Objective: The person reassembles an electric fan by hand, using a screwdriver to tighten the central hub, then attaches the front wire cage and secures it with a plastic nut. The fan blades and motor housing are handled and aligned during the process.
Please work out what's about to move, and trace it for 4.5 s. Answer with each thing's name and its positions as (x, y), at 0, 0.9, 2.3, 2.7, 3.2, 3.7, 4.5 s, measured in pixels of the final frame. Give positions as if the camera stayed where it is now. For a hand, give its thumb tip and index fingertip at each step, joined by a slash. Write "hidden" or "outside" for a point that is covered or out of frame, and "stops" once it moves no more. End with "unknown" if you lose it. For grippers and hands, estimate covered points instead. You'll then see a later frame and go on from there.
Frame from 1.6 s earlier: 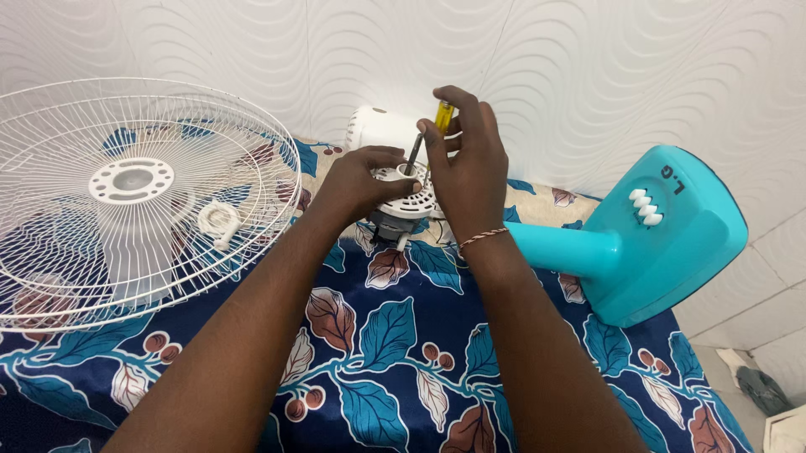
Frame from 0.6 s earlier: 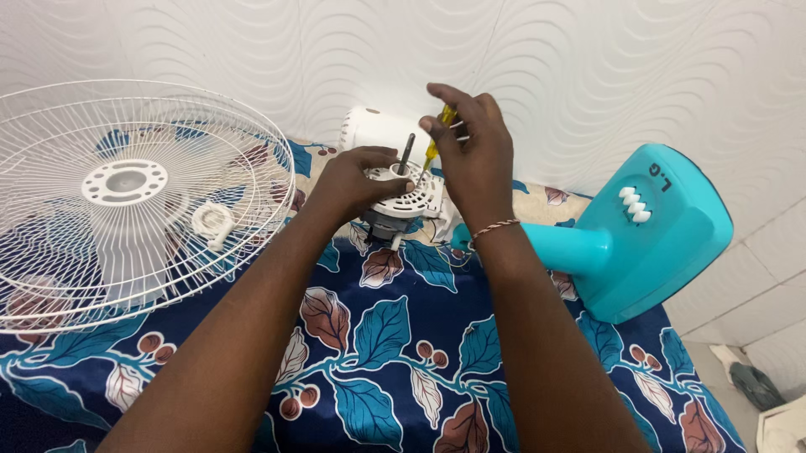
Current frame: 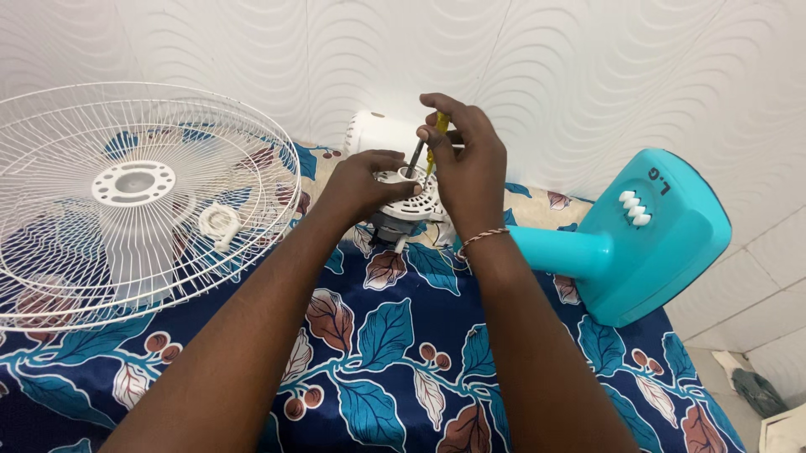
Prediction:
yellow screwdriver: (436, 141) (473, 307) (489, 301) stops
left hand: (418, 194)/(401, 169) (418, 193)/(403, 165) (420, 220)/(393, 171) (420, 217)/(393, 169) stops
right hand: (418, 130)/(427, 100) (475, 313)/(461, 294) (414, 118)/(415, 117) (398, 167)/(396, 164) (388, 174)/(390, 171) (390, 177)/(391, 175) (391, 175)/(399, 175)

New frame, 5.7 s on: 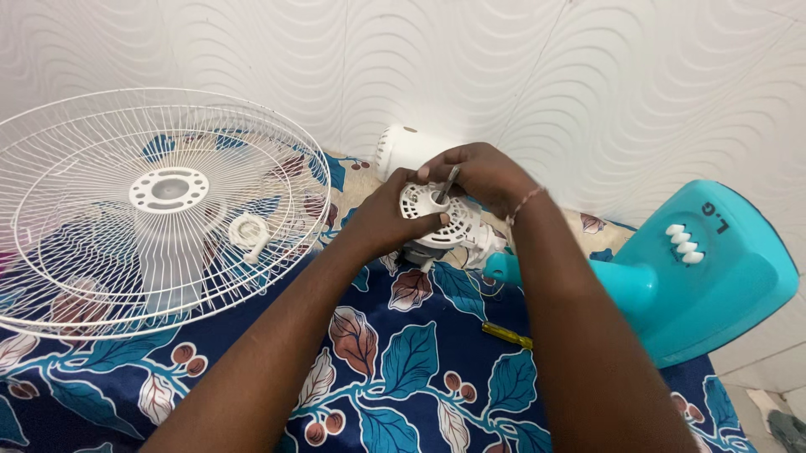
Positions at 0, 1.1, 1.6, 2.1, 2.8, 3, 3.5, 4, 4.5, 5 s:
yellow screwdriver: (513, 337) (513, 337) (513, 337) (513, 337) (513, 337) (493, 335) (547, 170) (446, 155) (456, 154) (449, 153)
left hand: (448, 223)/(421, 180) (422, 199)/(423, 195) (420, 205)/(410, 189) (420, 200)/(409, 192) (420, 197)/(411, 188) (422, 200)/(416, 191) (426, 216)/(413, 196) stops
right hand: (424, 167)/(422, 170) (419, 216)/(437, 194) (419, 218)/(439, 193) (419, 219)/(439, 194) (491, 302)/(503, 303) (508, 348)/(505, 330) (576, 165)/(583, 134) (450, 141)/(458, 109) (465, 141)/(477, 110) (456, 138)/(468, 107)

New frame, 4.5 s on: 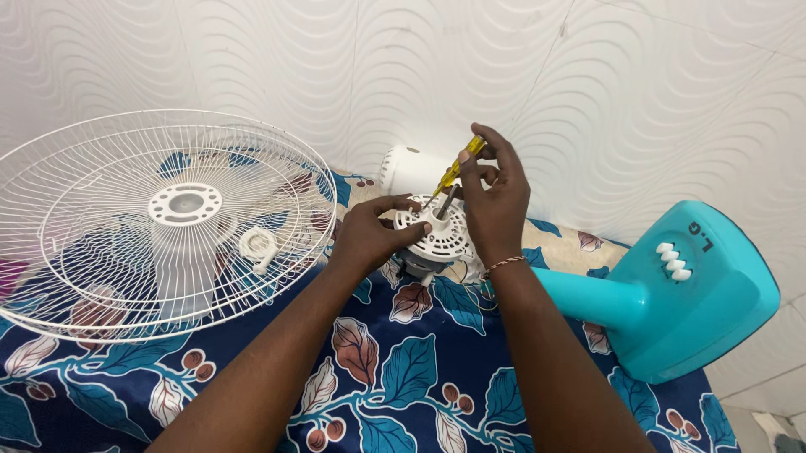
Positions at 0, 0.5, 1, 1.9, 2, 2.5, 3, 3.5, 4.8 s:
yellow screwdriver: (453, 169) (447, 168) (440, 166) (434, 164) (437, 167) (443, 166) (431, 174) (433, 167) (438, 167)
right hand: (461, 156)/(472, 128) (452, 154)/(463, 125) (431, 155)/(445, 124) (420, 159)/(426, 118) (419, 160)/(430, 122) (433, 159)/(451, 109) (427, 151)/(424, 120) (417, 161)/(426, 125) (426, 152)/(433, 123)

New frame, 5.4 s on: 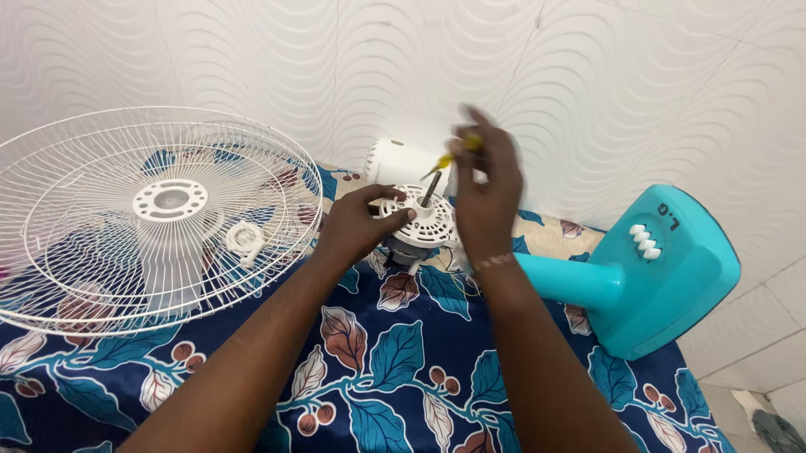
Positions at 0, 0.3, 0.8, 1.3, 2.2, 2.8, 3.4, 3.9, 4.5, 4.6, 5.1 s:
yellow screwdriver: (448, 157) (493, 273) (456, 308) stops
fan motor with white vented plate and shaft: (418, 221) (422, 225) (420, 220) (418, 215) (456, 187) (487, 173) (457, 183) (451, 183) (453, 185) (453, 185) (443, 190)
white plastic motor cover: (404, 165) (404, 165) (404, 165) (427, 152) (416, 152) (384, 205) (416, 228) stops
turquoise fan stand with white buttons: (636, 276) (636, 276) (636, 276) (636, 276) (654, 270) (674, 274) (657, 263) (652, 258) (655, 257) (655, 256) (642, 251)
left hand: (412, 217)/(399, 201) (414, 214)/(397, 191) (413, 209)/(389, 180) (405, 160)/(398, 143) (420, 204)/(385, 151) (383, 250)/(345, 185) (410, 255)/(391, 184) (426, 257)/(408, 184) (412, 258)/(405, 190) (410, 256)/(405, 190) (423, 256)/(407, 182)
right hand: (456, 144)/(465, 122) (518, 274)/(532, 267) (460, 275)/(493, 229) (407, 243)/(430, 186) (443, 218)/(468, 153) (476, 202)/(493, 138) (450, 217)/(463, 152) (448, 217)/(454, 150) (450, 221)/(455, 150) (451, 221)/(451, 151) (439, 226)/(440, 158)

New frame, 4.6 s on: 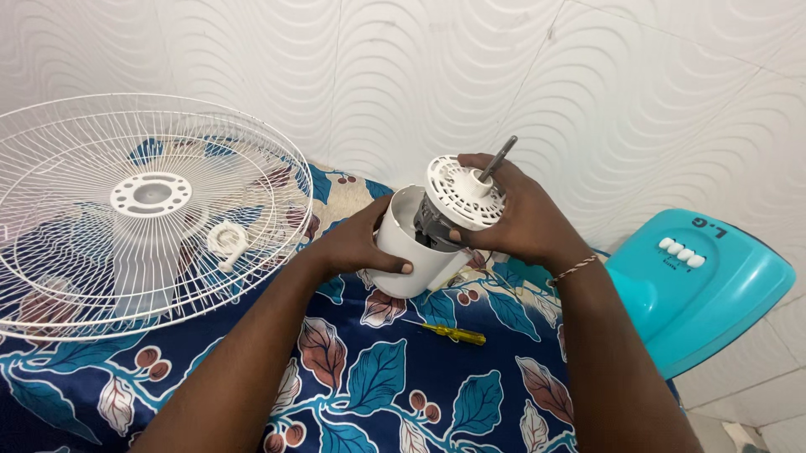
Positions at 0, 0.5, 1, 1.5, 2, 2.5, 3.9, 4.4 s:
fan motor with white vented plate and shaft: (460, 200) (448, 204) (422, 211) (420, 211) (425, 210) (422, 209) (422, 213) (431, 220)
white plastic motor cover: (413, 249) (416, 254) (409, 255) (410, 253) (413, 251) (412, 255) (417, 258) (421, 264)
turquoise fan stand with white buttons: (678, 296) (664, 289) (669, 320) (661, 299) (646, 294) (650, 290) (669, 304) (657, 299)
left hand: (406, 272)/(407, 200) (421, 274)/(410, 192) (421, 258)/(406, 191) (428, 265)/(404, 190) (434, 268)/(411, 188) (436, 268)/(410, 193) (390, 186)/(412, 179) (401, 192)/(424, 184)
right hand: (454, 239)/(460, 162) (441, 243)/(448, 169) (418, 244)/(428, 177) (412, 242)/(431, 182) (410, 241)/(432, 181) (412, 247)/(423, 182) (497, 285)/(515, 273) (510, 283)/(540, 253)

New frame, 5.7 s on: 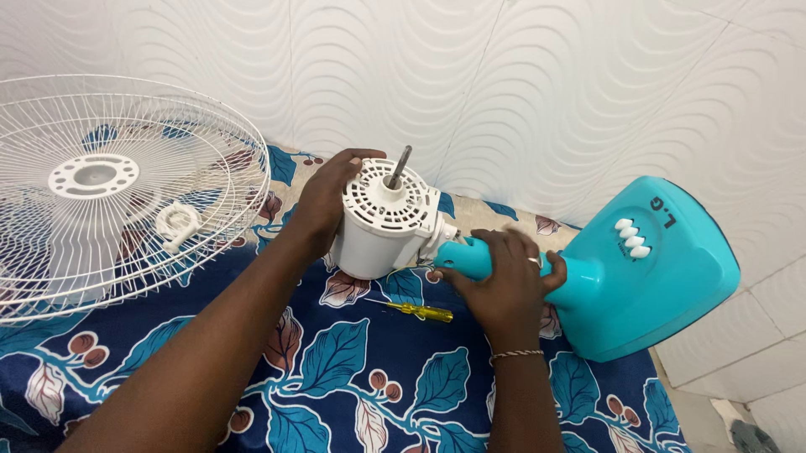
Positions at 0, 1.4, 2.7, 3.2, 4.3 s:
fan motor with white vented plate and shaft: (388, 198) (373, 276) (340, 252) (365, 275) (341, 259)
white plastic motor cover: (373, 242) (389, 229) (366, 205) stops
turquoise fan stand with white buttons: (623, 272) (639, 308) (634, 298) stops
left hand: (356, 165)/(385, 159) (346, 258)/(383, 214) (432, 255)/(431, 251) (433, 266)/(428, 254) (443, 276)/(435, 263)
right hand: (434, 275)/(476, 239) (462, 269)/(470, 243) (491, 268)/(487, 273) (465, 281)/(472, 279) (438, 279)/(443, 268)

